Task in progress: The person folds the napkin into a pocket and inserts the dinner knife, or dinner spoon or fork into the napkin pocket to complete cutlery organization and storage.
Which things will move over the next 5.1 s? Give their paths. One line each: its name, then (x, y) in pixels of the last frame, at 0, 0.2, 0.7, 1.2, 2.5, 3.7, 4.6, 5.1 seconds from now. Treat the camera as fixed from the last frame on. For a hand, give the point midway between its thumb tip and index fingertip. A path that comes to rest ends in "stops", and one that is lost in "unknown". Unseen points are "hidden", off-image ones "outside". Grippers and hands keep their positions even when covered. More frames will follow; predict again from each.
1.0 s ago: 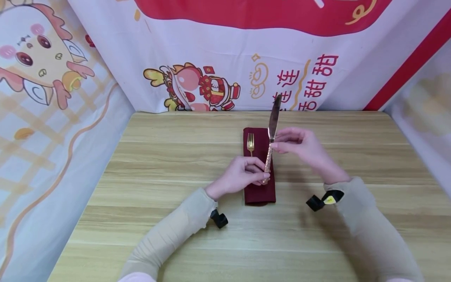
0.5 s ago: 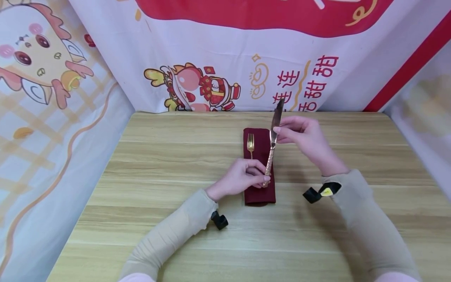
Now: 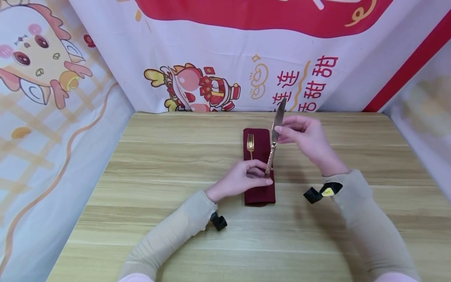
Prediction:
dinner knife with patterned handle: (274, 142) (277, 139) (290, 127) (289, 126) (269, 129) (264, 149) stops
left hand: (266, 177) (267, 176) (271, 190) (270, 199) stops
right hand: (273, 126) (276, 124) (290, 110) (289, 112) (267, 118) (260, 141) stops

